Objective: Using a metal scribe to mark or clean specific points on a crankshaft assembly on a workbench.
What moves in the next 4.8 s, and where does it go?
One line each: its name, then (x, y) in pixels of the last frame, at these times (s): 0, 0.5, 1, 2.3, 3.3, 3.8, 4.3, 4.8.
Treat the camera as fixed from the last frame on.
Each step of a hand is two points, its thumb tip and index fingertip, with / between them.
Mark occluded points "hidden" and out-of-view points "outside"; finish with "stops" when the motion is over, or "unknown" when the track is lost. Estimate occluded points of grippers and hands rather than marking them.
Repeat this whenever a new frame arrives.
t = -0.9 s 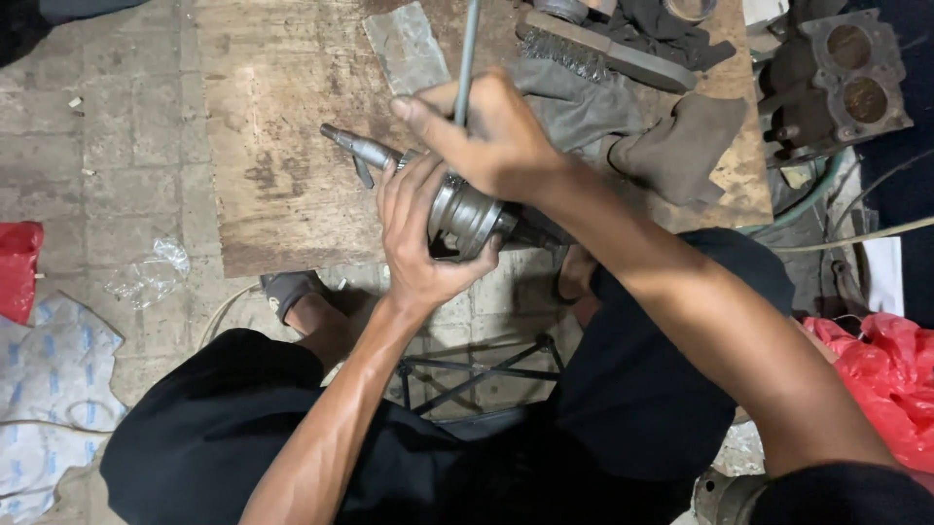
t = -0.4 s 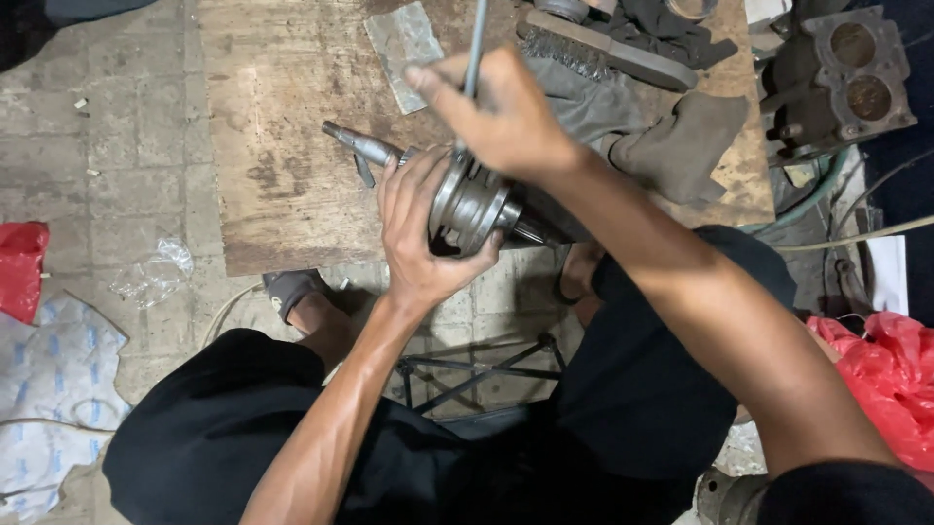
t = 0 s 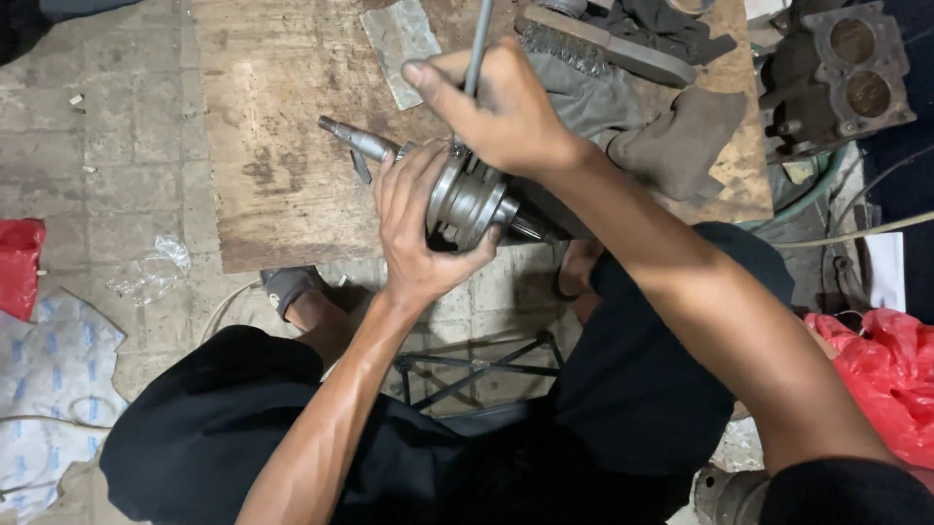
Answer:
long metal scribe: (476, 61) (463, 64) (471, 59) (452, 86) (466, 67) (448, 101) (567, 30) (492, 60)
left hand: (497, 223)/(445, 156) (497, 223)/(442, 162) (498, 223)/(441, 155) (495, 221)/(440, 160) (498, 222)/(444, 156) (492, 225)/(439, 164) (489, 249)/(434, 174) (490, 246)/(436, 175)
right hand: (411, 73)/(456, 125) (397, 96)/(433, 146) (408, 68)/(443, 126) (390, 111)/(431, 153) (405, 82)/(442, 138) (384, 122)/(420, 174) (490, 17)/(472, 73) (431, 64)/(465, 123)

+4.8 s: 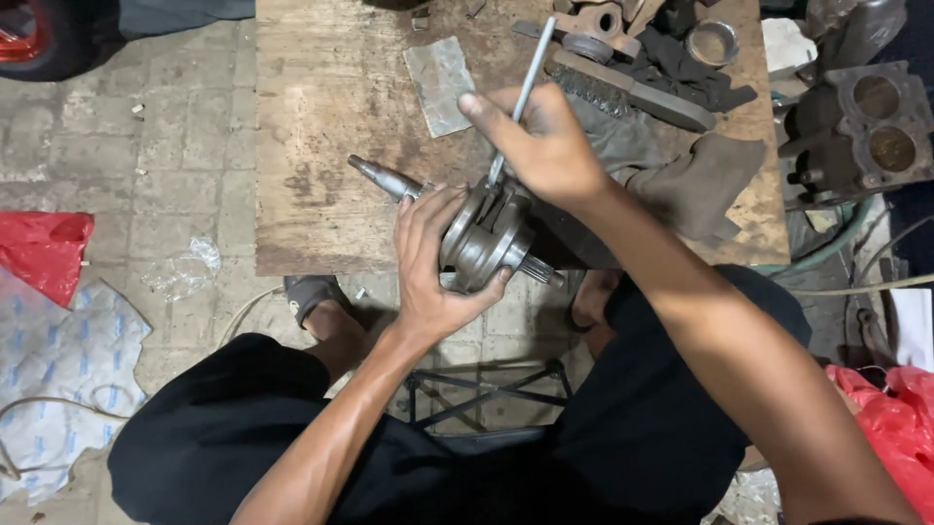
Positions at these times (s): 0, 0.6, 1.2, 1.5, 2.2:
long metal scribe: (522, 101) (507, 139) (496, 136) (505, 143) (503, 133)
left hand: (508, 270)/(463, 199) (506, 266)/(462, 203) (502, 279)/(454, 212) stops
right hand: (467, 101)/(494, 154) (456, 149)/(469, 177) (436, 142)/(469, 188) (443, 147)/(480, 191) (444, 140)/(478, 185)

